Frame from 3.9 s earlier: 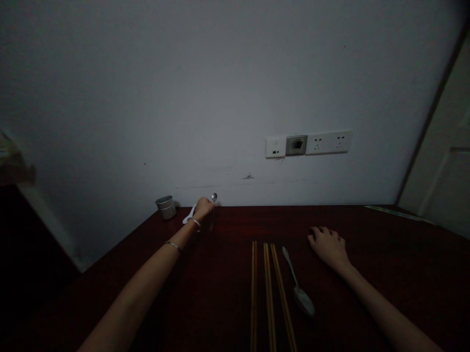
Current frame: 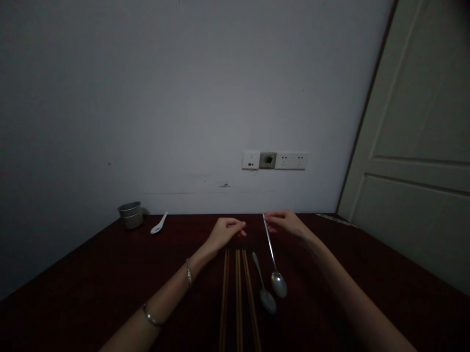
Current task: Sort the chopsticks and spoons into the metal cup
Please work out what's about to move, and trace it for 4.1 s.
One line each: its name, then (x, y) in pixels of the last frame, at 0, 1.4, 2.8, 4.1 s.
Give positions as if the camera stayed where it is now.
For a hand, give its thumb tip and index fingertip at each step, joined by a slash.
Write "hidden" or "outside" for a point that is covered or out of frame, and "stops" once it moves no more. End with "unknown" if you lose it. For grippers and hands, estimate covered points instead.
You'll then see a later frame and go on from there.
long-handled metal spoon: (272, 258) (280, 287) stops
left hand: (246, 223)/(246, 229) (219, 229)/(220, 236) (218, 232)/(220, 239) unknown
right hand: (263, 220)/(264, 219) (269, 254)/(269, 249) (273, 234)/(276, 240) (280, 241)/(282, 236)

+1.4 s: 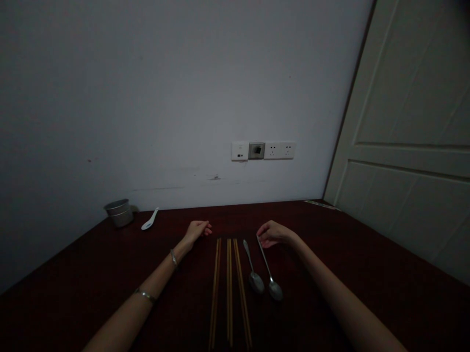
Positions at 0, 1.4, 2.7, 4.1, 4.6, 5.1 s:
white ceramic soup spoon: (150, 221) (150, 221) hidden (235, 224) (236, 230) (240, 233)
right hand: (258, 241)/(258, 236) (262, 223)/(266, 228) (270, 228)/(272, 223) (269, 226)/(271, 223) (251, 201)/(248, 201) (245, 207)/(245, 208)

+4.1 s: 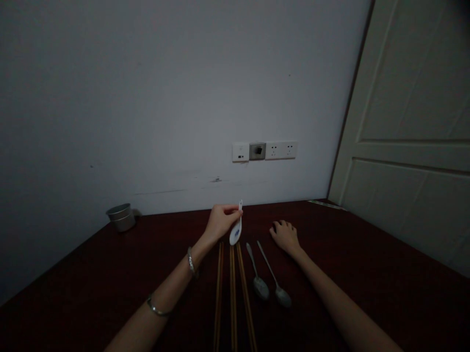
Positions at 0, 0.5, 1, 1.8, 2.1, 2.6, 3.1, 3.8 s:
white ceramic soup spoon: (237, 228) (239, 233) (241, 237) (277, 257) stops
left hand: (241, 213)/(243, 211) (244, 219)/(248, 215) (248, 221)/(251, 217) (216, 218)/(222, 220) (214, 219)/(221, 221) (210, 219)/(219, 222) (209, 219)/(220, 223) (210, 220)/(221, 226)
right hand: (272, 228)/(275, 225) (253, 204)/(250, 203) (247, 210)/(247, 211) (269, 232)/(269, 233) (269, 235)/(268, 236) (268, 237)/(269, 238) (269, 237)/(267, 238) (276, 225)/(276, 219)

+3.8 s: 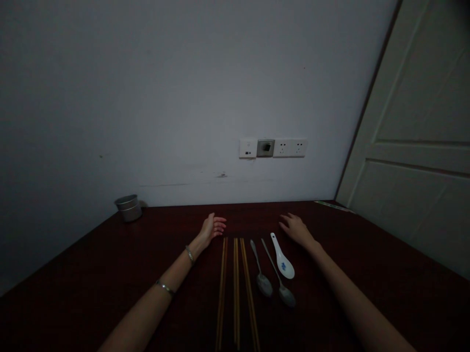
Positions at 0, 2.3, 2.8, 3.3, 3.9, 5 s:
metal cup: (128, 207) (128, 211) (128, 209) (163, 193) (244, 209) (246, 218)
left hand: (215, 215)/(225, 221) (133, 210)/(116, 207) (135, 208)/(126, 206) (167, 192)/(162, 188) (247, 211)/(241, 199) (248, 221)/(242, 208)

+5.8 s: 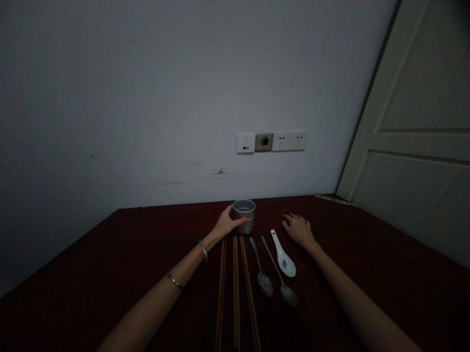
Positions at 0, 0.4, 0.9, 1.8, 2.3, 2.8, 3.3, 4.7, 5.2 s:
metal cup: (244, 216) (243, 216) (241, 226) stops
pair of wooden chopsticks: (221, 288) (221, 288) (221, 288) (221, 288) (221, 290) (219, 282) (212, 257) (224, 271) (225, 284)
right hand: (284, 221)/(283, 216) (284, 222)/(283, 217) (284, 221)/(283, 216) (286, 223)/(284, 217) (286, 223)/(284, 217) (289, 219)/(286, 214) (248, 213)/(242, 207) (226, 245)/(219, 240) (259, 206)/(249, 199)

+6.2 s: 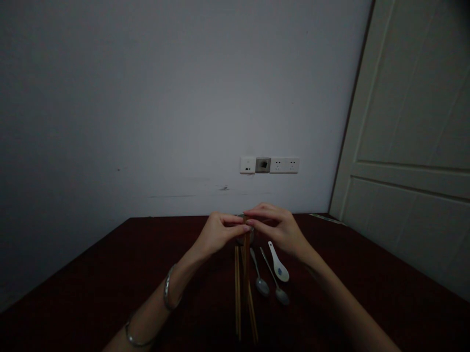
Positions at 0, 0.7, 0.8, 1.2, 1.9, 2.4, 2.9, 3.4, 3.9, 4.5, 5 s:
pair of wooden chopsticks: (246, 259) (246, 262) (246, 263) (247, 262) (233, 257) (234, 257) (235, 256) (250, 189) (243, 200) (241, 207) (241, 210)
left hand: (250, 228)/(253, 227) (252, 232)/(254, 232) (252, 233)/(254, 233) (254, 234)/(255, 235) (236, 216)/(236, 216) (236, 216)/(236, 216) (235, 214)/(235, 209) (210, 215)/(211, 219) (202, 224)/(203, 230) stops
right hand: (250, 222)/(243, 217) (252, 226)/(244, 218) (254, 227)/(244, 216) (255, 229)/(246, 223) (236, 248)/(228, 240) (231, 241)/(231, 240) (232, 238)/(233, 238) (249, 179)/(249, 180) (241, 189)/(242, 189) (238, 199)/(241, 199) (239, 203)/(240, 203)

